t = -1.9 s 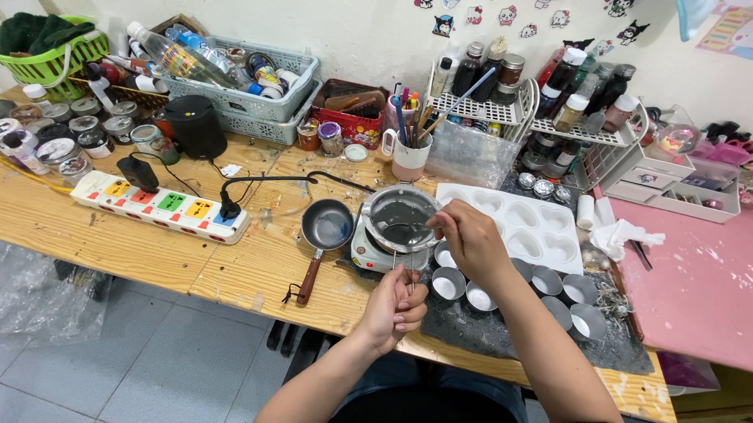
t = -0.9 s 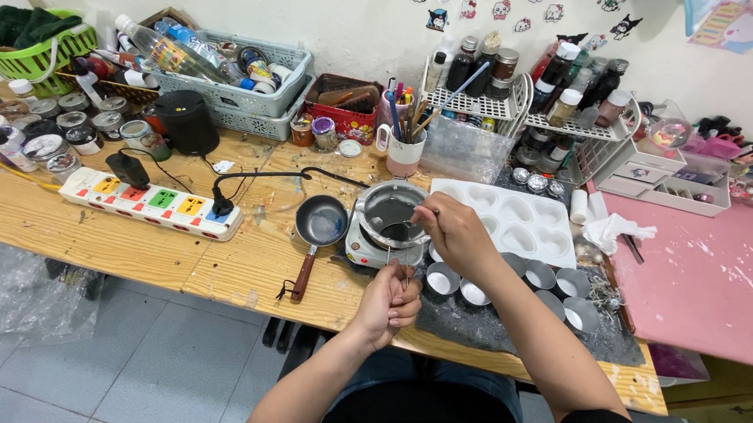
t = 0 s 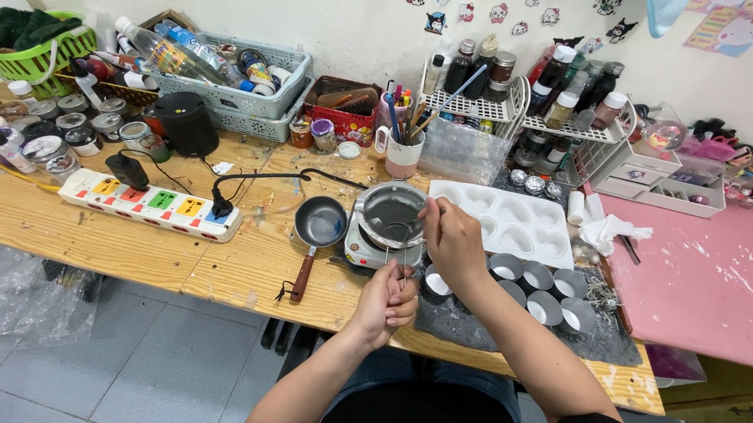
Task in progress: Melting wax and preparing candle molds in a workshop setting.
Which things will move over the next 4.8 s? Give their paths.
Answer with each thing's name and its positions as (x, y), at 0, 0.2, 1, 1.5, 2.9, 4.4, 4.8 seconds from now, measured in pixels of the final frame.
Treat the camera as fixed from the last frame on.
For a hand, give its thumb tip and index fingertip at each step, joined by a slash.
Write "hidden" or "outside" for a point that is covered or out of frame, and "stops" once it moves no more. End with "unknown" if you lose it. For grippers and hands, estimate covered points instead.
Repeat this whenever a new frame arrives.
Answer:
metal spoon: (415, 223) (422, 216) (425, 203) (401, 198) (394, 183) (398, 197) (407, 183)
left hand: (392, 261)/(407, 275) (389, 258)/(400, 274) (350, 244)/(336, 223) (350, 238)/(344, 219) stops
right hand: (427, 204)/(425, 216) (439, 198)/(434, 210) (432, 206)/(431, 201) (412, 200)/(407, 197) (402, 169)/(396, 177) (408, 201)/(396, 199) (414, 168)/(404, 180)

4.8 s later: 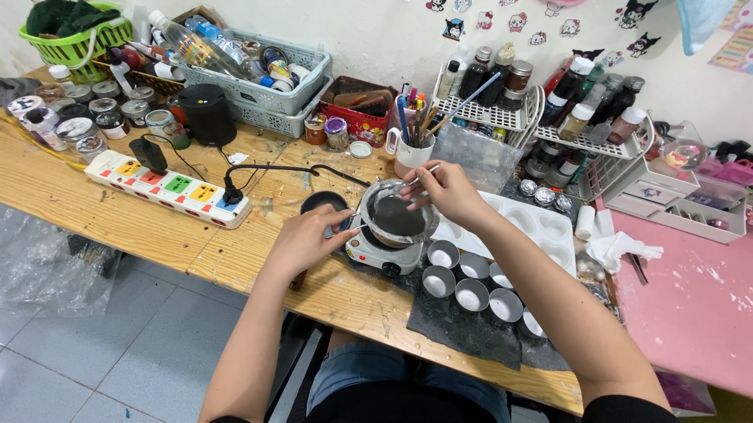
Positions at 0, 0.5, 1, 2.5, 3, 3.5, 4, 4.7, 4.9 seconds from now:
metal spoon: (411, 183) (407, 188) (410, 191) (429, 195) (433, 211) (435, 206) (422, 216) (432, 204) (435, 209)
left hand: (355, 235)/(350, 217) (356, 235)/(350, 216) (356, 237)/(351, 216) (370, 261)/(360, 234) (390, 282)/(382, 257) (397, 285)/(393, 263) (405, 287)/(406, 271) (402, 275)/(412, 271) (403, 269)/(416, 271)
right hand: (419, 169)/(408, 180) (412, 175)/(403, 189) (417, 177)/(409, 192) (449, 185)/(438, 189) (446, 192)/(432, 207) (463, 185)/(451, 197) (434, 204)/(430, 212) (443, 194)/(443, 199) (443, 195)/(435, 203)

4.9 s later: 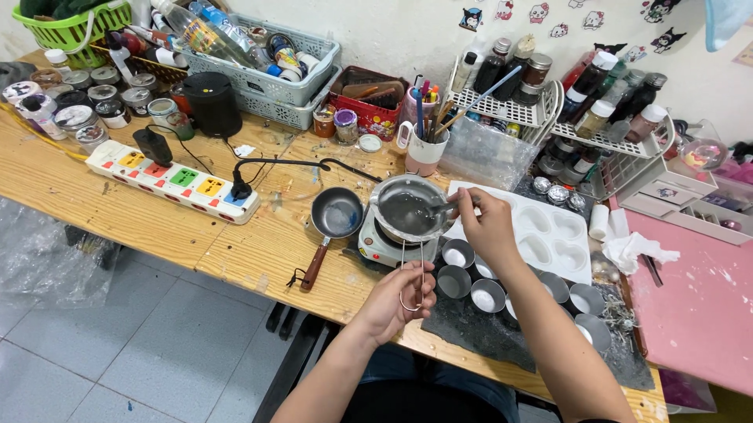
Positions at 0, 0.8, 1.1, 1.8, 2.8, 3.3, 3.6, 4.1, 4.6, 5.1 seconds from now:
metal spoon: (449, 207) (441, 210) (442, 204) (429, 204) (436, 204) (429, 203) (434, 204) (438, 208) (437, 212) (441, 216)
left hand: (416, 267)/(429, 269) (417, 266)/(417, 260) (400, 262)/(403, 253) (438, 258)/(444, 271) (442, 260)/(448, 272) stops
right hand: (459, 193)/(450, 200) (456, 210)/(452, 210) (455, 211)/(452, 205) (435, 220)/(443, 213) (442, 211)/(453, 209) (431, 213)/(442, 209) (436, 200)/(447, 202) (440, 201)/(452, 207) (437, 203)/(449, 212) (449, 193)/(450, 210)

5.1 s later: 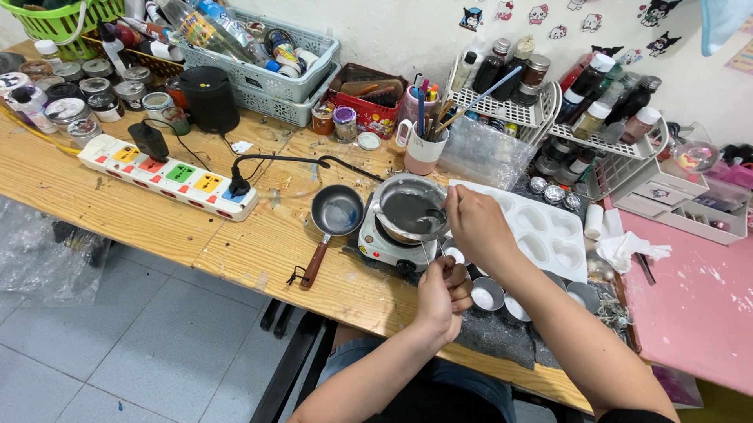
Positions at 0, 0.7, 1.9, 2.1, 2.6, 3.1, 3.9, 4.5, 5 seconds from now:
metal spoon: (440, 213) (435, 213) (430, 215) (426, 216) (419, 217) (441, 211) (435, 215) (429, 206) (440, 208)
left hand: (445, 258)/(451, 268) (447, 258)/(452, 270) (448, 258)/(445, 275) (446, 256)/(447, 272) (440, 257)/(447, 271) (433, 259)/(432, 269) stops
right hand: (449, 190)/(449, 207) (439, 173)/(446, 197) (427, 169)/(438, 191) (421, 175)/(433, 194) (423, 223)/(433, 216) (463, 203)/(456, 206) (441, 208)/(441, 214) (437, 203)/(440, 201) (449, 202)/(446, 206)

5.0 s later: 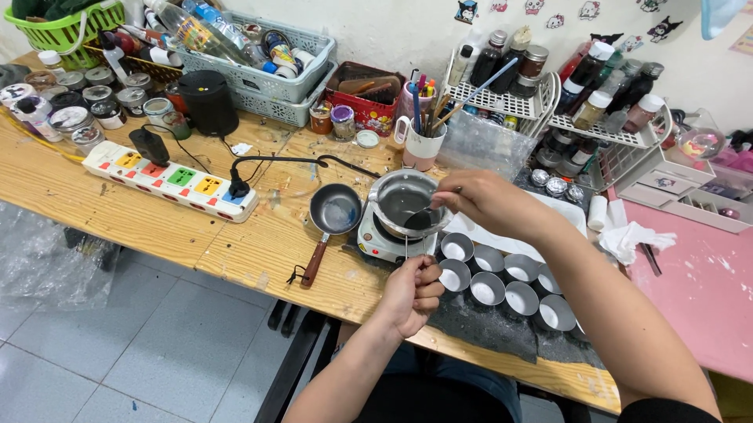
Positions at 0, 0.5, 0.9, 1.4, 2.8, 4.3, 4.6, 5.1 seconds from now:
metal spoon: (431, 207) (421, 212) (438, 206) (423, 215) (448, 200) (441, 199) (433, 202) (443, 223)
left hand: (426, 258)/(424, 266) (427, 259)/(424, 266) (426, 258)/(425, 266) (426, 260)/(424, 267) (426, 261)/(424, 268) (404, 250)/(417, 263) (393, 252)/(407, 254) (377, 257)/(397, 255)
right hand: (439, 201)/(437, 205) (429, 205)/(429, 205) (464, 201)/(447, 200) (435, 212)/(428, 209) (477, 197)/(462, 195) (455, 193)/(446, 192) (452, 209)/(442, 204) (460, 230)/(453, 224)

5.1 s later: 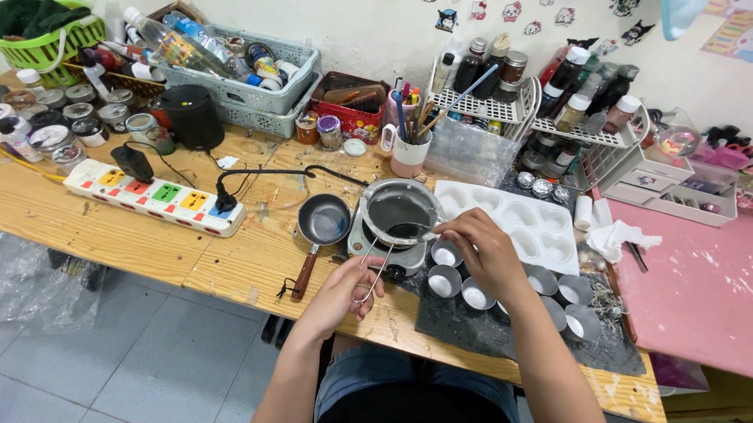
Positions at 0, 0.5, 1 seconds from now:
metal spoon: (427, 229) (431, 217) (430, 207)
left hand: (364, 265)/(385, 261) (392, 282)/(414, 280) (401, 280)/(426, 279)
right hand: (444, 235)/(437, 229) (449, 209)/(439, 212) (448, 204)/(440, 206)

